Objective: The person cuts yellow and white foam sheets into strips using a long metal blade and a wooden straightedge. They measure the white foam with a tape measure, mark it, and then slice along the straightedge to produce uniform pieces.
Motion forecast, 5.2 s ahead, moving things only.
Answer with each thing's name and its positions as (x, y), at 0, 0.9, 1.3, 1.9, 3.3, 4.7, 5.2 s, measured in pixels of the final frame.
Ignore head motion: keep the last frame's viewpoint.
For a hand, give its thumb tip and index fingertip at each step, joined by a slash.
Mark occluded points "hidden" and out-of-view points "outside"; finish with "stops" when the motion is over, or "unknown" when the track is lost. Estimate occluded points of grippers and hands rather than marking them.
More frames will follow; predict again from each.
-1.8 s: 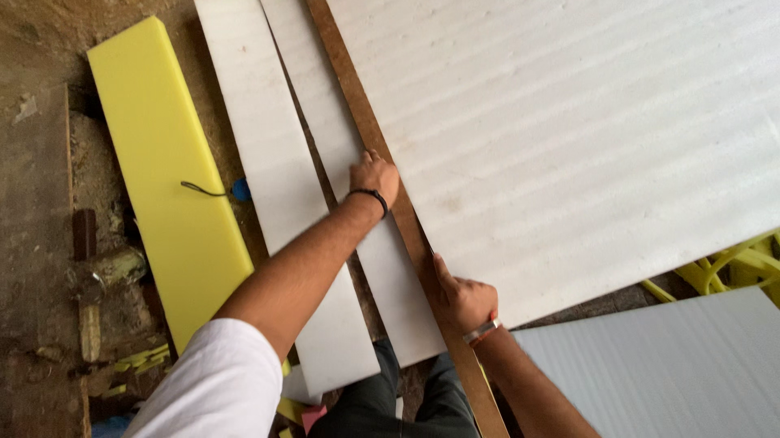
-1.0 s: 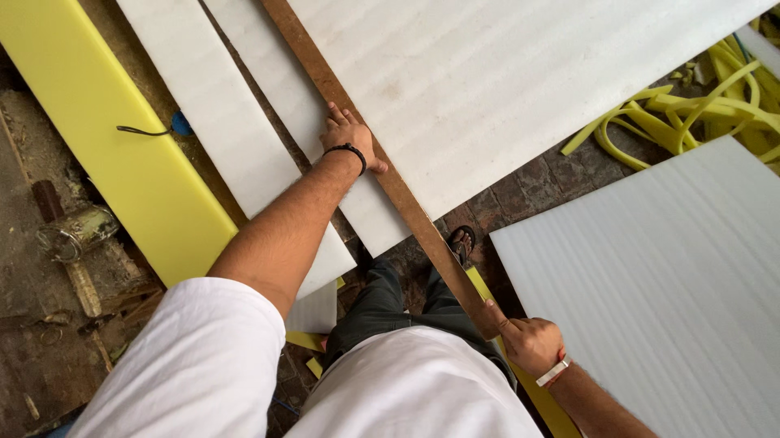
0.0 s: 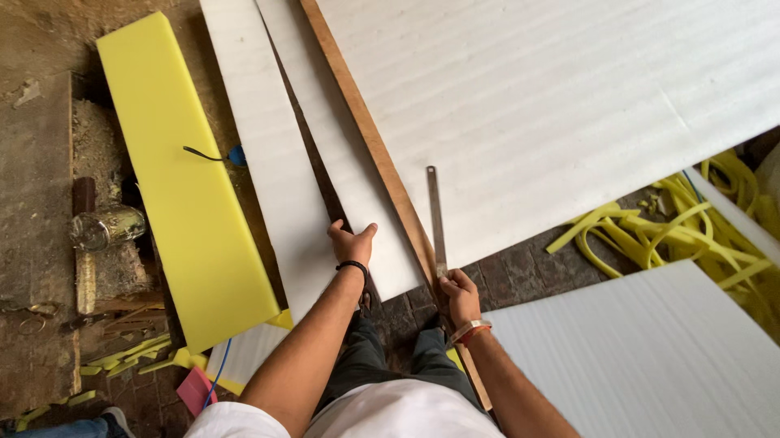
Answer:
long metal blade: (436, 225) (522, 196) (550, 176) (425, 165) (395, 147) hidden (268, 194)
wooden straightedge: (378, 152) (454, 126) (483, 96) (449, 46) (449, 46) (449, 46) hidden
white foam strip: (335, 134) (288, 140) (285, 144) (287, 142) (283, 141) (236, 161) (145, 194)
white foam strip: (271, 152) (271, 152) (271, 152) (262, 149) (257, 151) (228, 156) (137, 200)
left hand: (378, 228)/(345, 223) (304, 231)/(297, 225) (301, 235)/(282, 229) (315, 233)/(264, 232) (302, 216)/(296, 216) (259, 264)/(229, 255) (255, 329)/(218, 335)
right hand: (442, 276)/(440, 282) (522, 244)/(519, 249) (546, 219)/(543, 221) (445, 216)/(441, 215) (415, 184)/(408, 179) (329, 224)/(325, 216) (276, 223)/(269, 219)

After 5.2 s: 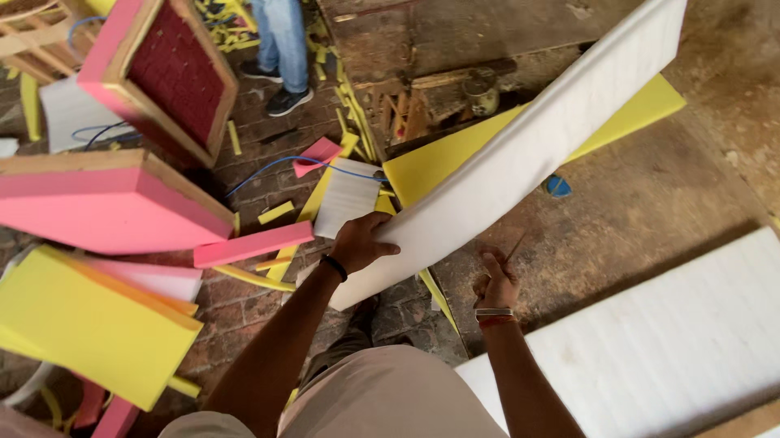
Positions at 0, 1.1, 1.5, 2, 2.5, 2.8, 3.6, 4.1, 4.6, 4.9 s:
long metal blade: (514, 249) (210, 279) (100, 290) (7, 268) outside outside outside (54, 279) (93, 242) (214, 227)
white foam strip: (518, 164) (134, 288) (115, 316) (12, 309) outside (27, 314) (26, 301) (58, 324) stops
white foam strip: (502, 144) hidden hidden hidden hidden hidden outside outside hidden hidden
left hand: (395, 253)/(388, 220) (87, 325)/(78, 327) (43, 344)/(34, 347) outside outside (2, 356)/(20, 357) (15, 360)/(30, 356) (15, 355)/(40, 361) (75, 322)/(94, 319) (147, 283)/(159, 284)
right hand: (486, 257)/(489, 250) (195, 300)/(200, 297) (144, 317)/(152, 309) (53, 302)/(59, 290) outside (15, 312)/(32, 313) (36, 310)/(48, 305) (75, 299)/(88, 295) (112, 282)/(122, 276) (200, 282)/(210, 274)

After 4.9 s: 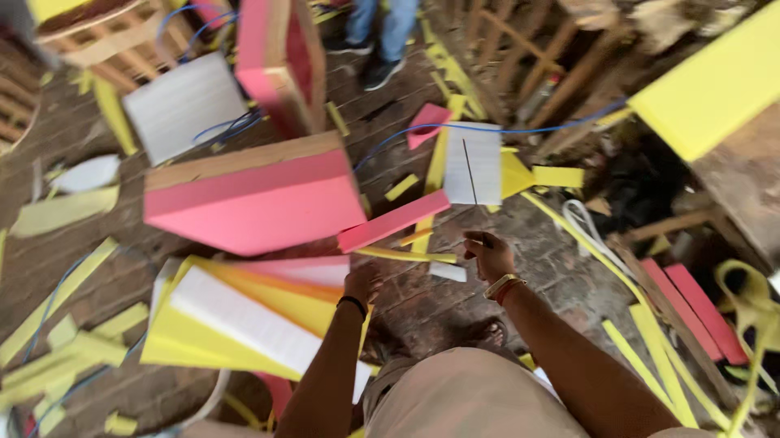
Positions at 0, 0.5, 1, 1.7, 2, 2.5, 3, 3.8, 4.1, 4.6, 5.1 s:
long metal blade: (472, 183) (716, 245) (757, 237) outside outside outside outside outside outside outside hidden
left hand: (374, 259)/(377, 259) (567, 236)/(566, 238) (665, 185)/(664, 179) (760, 208)/(756, 214) (755, 197)/(744, 170) (778, 311)/(775, 310) (771, 339)/(763, 338) (639, 234)/(643, 220) (654, 224)/(657, 221) (709, 287)/(711, 285) (757, 325)/outside
right hand: (469, 241)/(466, 233) (669, 275)/(662, 267) (702, 269)/(707, 272) (755, 221)/(766, 227) (753, 335)/(748, 344) outside (737, 391)/(750, 407) (637, 271)/(643, 273) (712, 312)/(715, 337) outside outside

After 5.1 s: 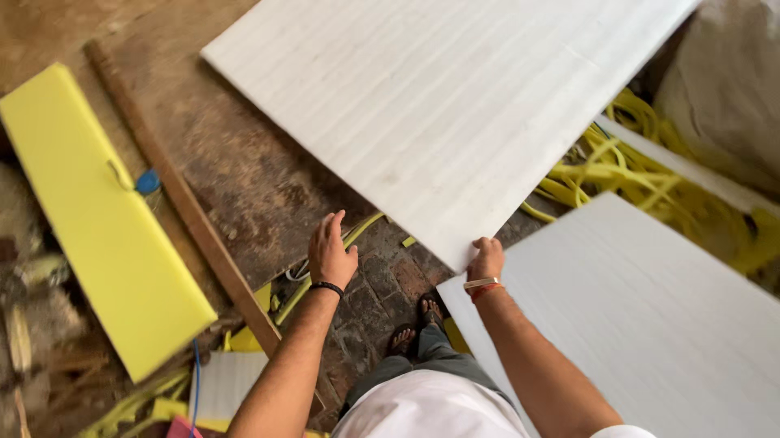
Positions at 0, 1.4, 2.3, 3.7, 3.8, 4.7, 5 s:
large white foam sheet: (451, 85) (726, 426) outside outside outside outside outside
large white foam sheet: (646, 322) (646, 322) (646, 322) outside outside hidden hidden
left hand: (354, 244)/(340, 210) outside outside outside outside (405, 336)/(397, 320) (333, 312)/(327, 301)
right hand: (481, 235)/(480, 237) outside outside outside outside (482, 333)/(484, 311) (405, 288)/(406, 268)

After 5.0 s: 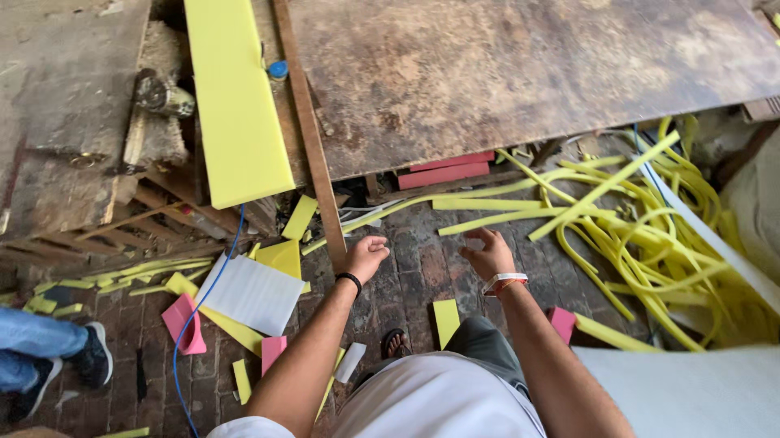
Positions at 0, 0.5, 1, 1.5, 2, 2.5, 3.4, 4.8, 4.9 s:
wooden straightedge: (305, 116) (305, 116) (277, 84) (275, 76) (296, 97) stops
wide yellow foam strip: (234, 85) (234, 85) (234, 85) (234, 85) (234, 85) (226, 81) (484, 75) (508, 118) (508, 121)
left hand: (391, 246)/(387, 237) (358, 187)/(354, 182) (317, 195)/(300, 193) (321, 218)/(306, 219) (288, 200)/(267, 217) (246, 139)/(252, 137) (385, 147)/(379, 145) (432, 152)/(418, 121) (430, 153)/(418, 123)
right hand: (462, 250)/(469, 235) (403, 163)/(401, 151) (364, 154)/(361, 149) (317, 170)/(311, 166) (325, 172)/(321, 167) (336, 140)/(336, 143) (476, 85)/(473, 94) (454, 144)/(450, 113) (454, 150)/(449, 114)

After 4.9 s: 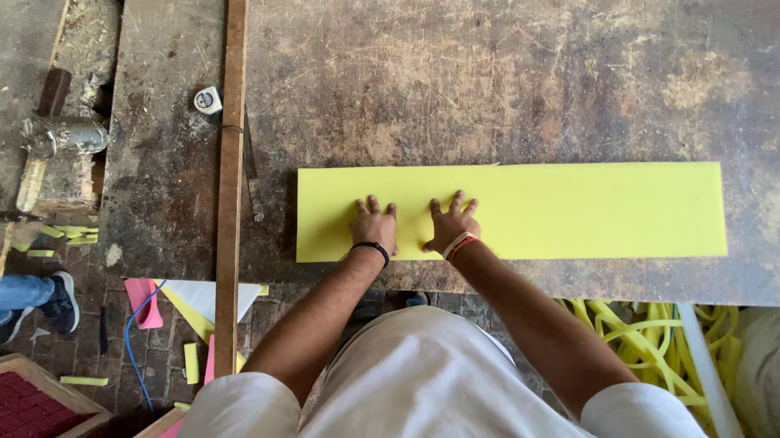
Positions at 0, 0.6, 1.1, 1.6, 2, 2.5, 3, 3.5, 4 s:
wide yellow foam strip: (512, 212) (515, 214) (515, 201) (517, 204) (522, 214) (533, 222) stops
blue and white tape measure: (207, 100) (207, 100) (207, 100) (207, 100) (207, 100) (226, 106) (296, 160) (396, 231) (441, 284)
left hand: (393, 250)/(391, 202) (395, 252)/(393, 204) (350, 236)/(328, 194) (339, 237)/(334, 208) (256, 175)/(251, 159) (233, 134)/(237, 100) (303, 163)/(301, 149) (396, 255)/(406, 216) (402, 195)/(395, 182)
right hand: (423, 253)/(434, 198) (425, 252)/(439, 197) (424, 245)/(435, 191) (379, 229)/(391, 193) (329, 243)/(337, 211) (339, 254)/(351, 222) (339, 225)/(364, 200) (405, 237)/(409, 221) (437, 257)/(431, 265)

